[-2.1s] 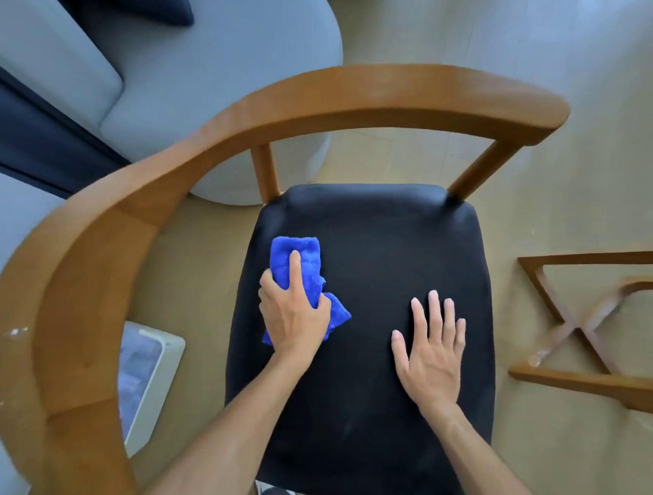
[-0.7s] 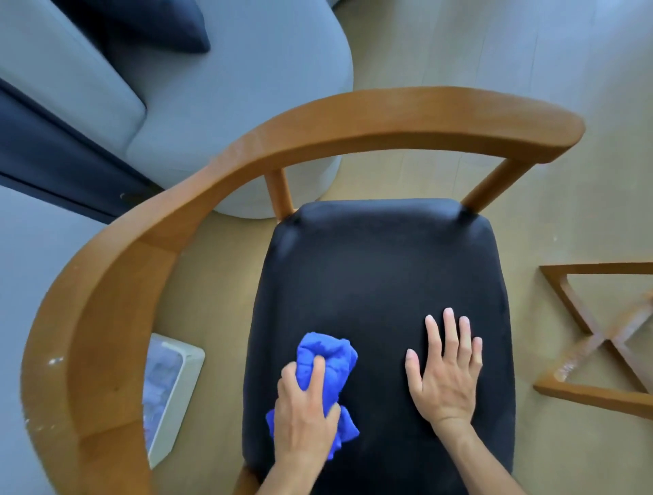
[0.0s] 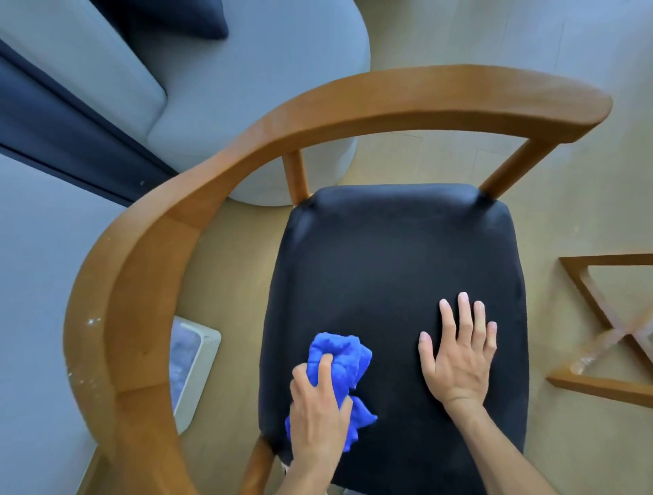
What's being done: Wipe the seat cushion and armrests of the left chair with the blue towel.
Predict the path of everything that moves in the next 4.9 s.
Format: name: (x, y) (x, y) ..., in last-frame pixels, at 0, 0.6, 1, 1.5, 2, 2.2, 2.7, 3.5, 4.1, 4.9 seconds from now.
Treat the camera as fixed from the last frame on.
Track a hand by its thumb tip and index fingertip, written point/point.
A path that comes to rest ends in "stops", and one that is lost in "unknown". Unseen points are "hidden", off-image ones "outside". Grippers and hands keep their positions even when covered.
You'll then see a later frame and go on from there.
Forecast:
blue towel: (335, 386) (268, 337) (348, 401) (365, 440) (418, 406) (353, 459) (355, 358) (539, 430) (181, 159) (117, 262)
left hand: (344, 392)/(326, 354) (269, 340)/(240, 330) (362, 398)/(330, 393) (294, 345)/(294, 320) (300, 369)/(302, 324) (289, 367)/(299, 323) (281, 349)/(299, 324) (307, 363)/(310, 329) (111, 204)/(104, 175) (137, 266)/(95, 225)
right hand: (428, 331)/(450, 304) (427, 332)/(448, 302) (395, 356)/(400, 327) (369, 464)/(327, 442) (408, 411)/(388, 375) outside/(319, 485) (345, 370)/(332, 335) (526, 456)/(483, 403) (131, 145)/(169, 82) (250, 184)/(239, 141)

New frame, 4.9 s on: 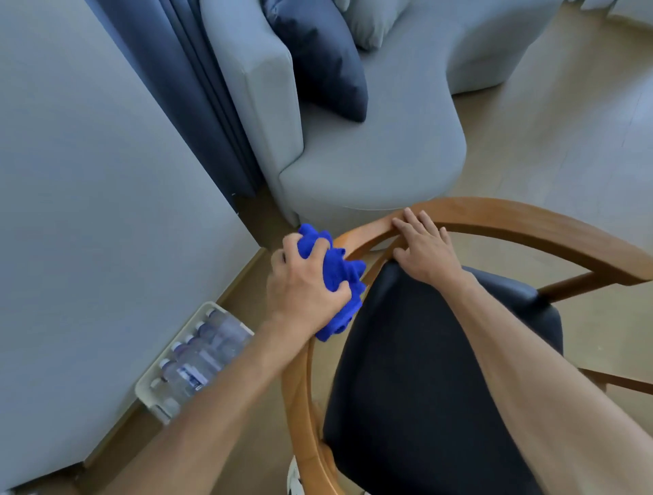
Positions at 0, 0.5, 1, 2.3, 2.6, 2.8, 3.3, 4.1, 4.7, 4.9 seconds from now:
blue towel: (332, 278) (321, 296) (308, 412) (309, 444) outside outside outside outside outside outside
left hand: (345, 284)/(324, 251) (336, 296)/(308, 274) (320, 398)/(284, 394) (313, 371)/(312, 360) (338, 414)/(323, 392) (356, 469)/(333, 451) (369, 477)/(346, 475) (369, 482)/(353, 478) (376, 480)/(356, 480) (377, 482)/(360, 476)
right hand: (398, 246)/(395, 215) (382, 251)/(388, 222) (345, 279)/(356, 256) (287, 450)/(322, 421) outside outside outside outside outside outside

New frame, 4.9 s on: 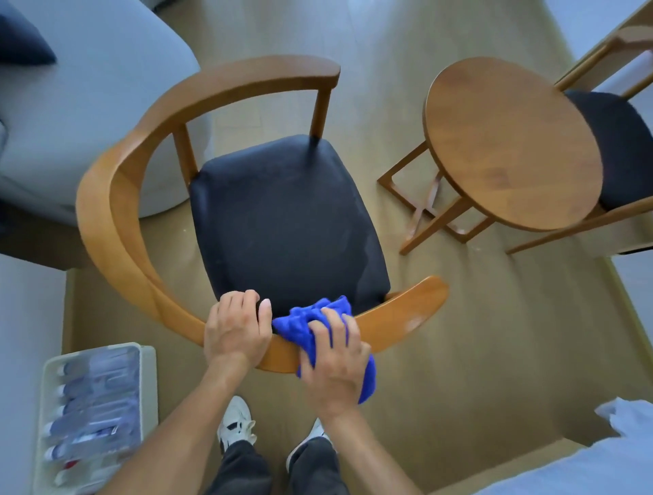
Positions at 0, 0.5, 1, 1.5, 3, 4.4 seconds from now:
blue towel: (324, 339) (326, 319) (457, 202) (481, 62) hidden hidden
left hand: (262, 302)/(256, 314) (304, 257)/(309, 297) (472, 231)/(443, 143) unknown
right hand: (303, 345)/(309, 328) (334, 296)/(350, 268) (565, 103)/(536, 74) (574, 159)/(640, 92) unknown

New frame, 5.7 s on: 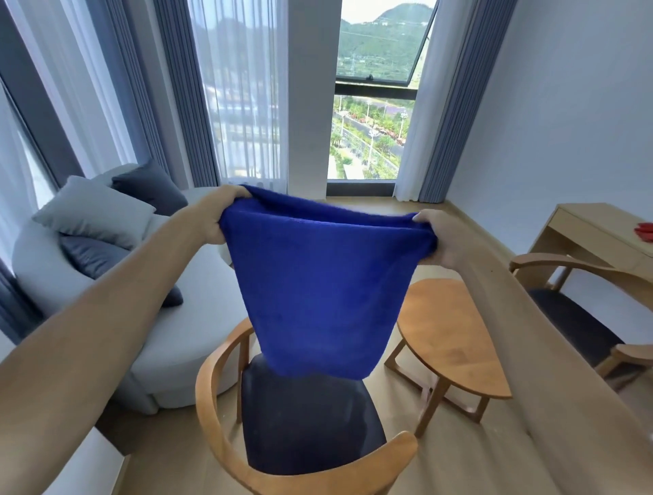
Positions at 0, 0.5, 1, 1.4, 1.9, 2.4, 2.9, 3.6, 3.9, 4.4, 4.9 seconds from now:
blue towel: (321, 286) (318, 324) (324, 299) (333, 300) (330, 313) (326, 304) (315, 307) (323, 299) (322, 304) (334, 352) (339, 334)
left hand: (257, 204)/(258, 207) (237, 219)/(249, 220) (246, 236)/(257, 213) (247, 216)/(250, 218) (249, 218)/(249, 220) (245, 226)/(242, 229) (233, 232)/(236, 231) (238, 242)/(241, 244) (238, 240)/(237, 249) (332, 277)/(327, 283) (322, 283)/(342, 279)
right hand: (413, 227)/(406, 226) (414, 244)/(410, 236) (419, 257)/(415, 240) (426, 236)/(426, 236) (435, 238)/(433, 236) (431, 251)/(421, 248) (425, 264)/(417, 252) (423, 263)/(422, 258) (423, 259)/(424, 263) (347, 272)/(347, 275) (342, 279)/(346, 268)

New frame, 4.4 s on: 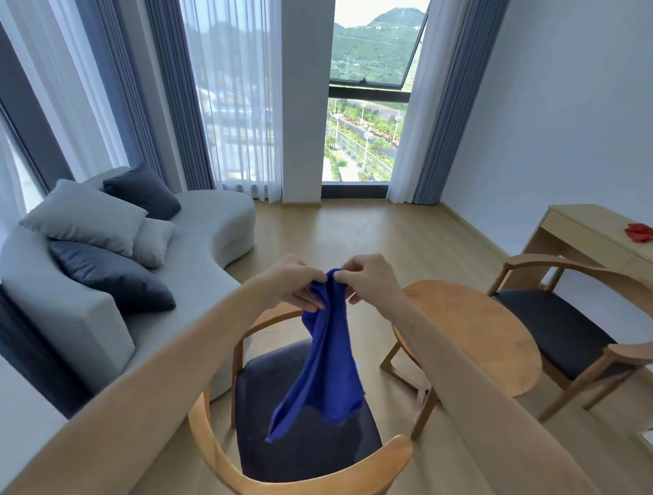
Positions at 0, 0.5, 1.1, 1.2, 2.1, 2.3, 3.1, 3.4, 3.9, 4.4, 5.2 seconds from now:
blue towel: (326, 357) (331, 339) (351, 327) (354, 326) (329, 311) (331, 311) (329, 314) (324, 310) (340, 326) (352, 303) (332, 309)
left hand: (324, 281)/(319, 287) (313, 287)/(334, 283) (324, 324)/(315, 318) (329, 322)/(319, 318) (283, 249)/(291, 253) (299, 254)/(294, 252) (309, 244)/(309, 248) (332, 247)/(334, 248) (323, 325)/(335, 313) (330, 314)/(334, 311) (287, 278)/(293, 286)
right hand: (339, 276)/(339, 279) (334, 283)/(338, 272) (363, 262)/(358, 256) (366, 262)/(360, 255) (383, 257)/(377, 253) (388, 256)/(378, 246) (396, 261)/(377, 256) (368, 267)/(358, 240) (346, 246)/(345, 242) (389, 236)/(389, 233) (396, 282)/(384, 276)

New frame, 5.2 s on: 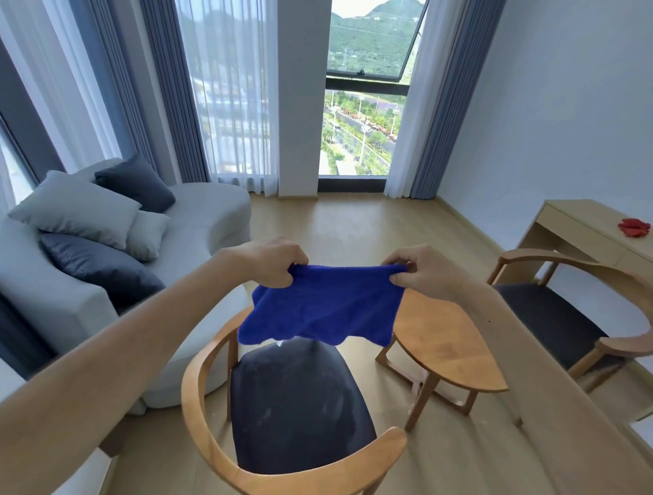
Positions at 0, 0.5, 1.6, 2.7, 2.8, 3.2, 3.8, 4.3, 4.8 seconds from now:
blue towel: (326, 303) (301, 324) (321, 301) (329, 299) (328, 301) (324, 324) (286, 355) (290, 370) (281, 386)
left hand: (281, 272)/(287, 280) (282, 269)/(293, 283) (294, 273)/(287, 276) (335, 289)/(328, 258) (336, 284)/(329, 256) (321, 298)/(306, 279) (214, 336)/(208, 332) (225, 346)/(221, 329) (229, 342)/(223, 321)
right hand: (391, 275)/(379, 270) (365, 329)/(351, 330) (373, 280)/(348, 264) (335, 282)/(336, 256) (338, 275)/(342, 251) (320, 325)/(323, 285) (281, 352)/(283, 328) (291, 376)/(283, 356) (272, 406)/(268, 382)

